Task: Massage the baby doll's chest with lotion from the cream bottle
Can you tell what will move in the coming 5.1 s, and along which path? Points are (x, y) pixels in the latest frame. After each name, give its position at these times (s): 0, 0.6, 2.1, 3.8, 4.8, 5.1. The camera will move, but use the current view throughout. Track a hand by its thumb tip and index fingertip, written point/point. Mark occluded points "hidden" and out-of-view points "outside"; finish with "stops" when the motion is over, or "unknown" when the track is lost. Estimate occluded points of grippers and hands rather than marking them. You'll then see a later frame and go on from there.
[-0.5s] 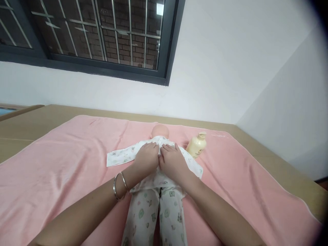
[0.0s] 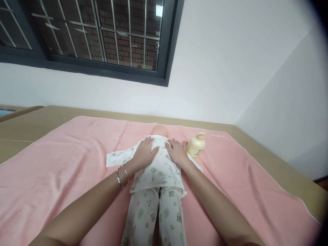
left hand: (157, 147)/(154, 139) (156, 145)/(156, 139) (154, 147)/(154, 136) (188, 186)/(178, 184) (177, 140)/(182, 139) (157, 132)/(165, 130)
right hand: (166, 142)/(166, 141) (161, 145)/(162, 139) (158, 151)/(155, 141) (207, 136)/(205, 125) (195, 135)/(198, 134) (192, 137)/(197, 135)

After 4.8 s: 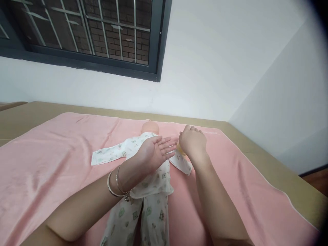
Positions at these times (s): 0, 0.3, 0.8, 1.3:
left hand: (163, 137)/(170, 137) (141, 129)/(151, 127) (145, 134)/(176, 143) (157, 161)/(176, 161)
right hand: (183, 132)/(187, 131) (180, 135)/(186, 132) (125, 181)/(136, 140) (121, 216)/(127, 159)

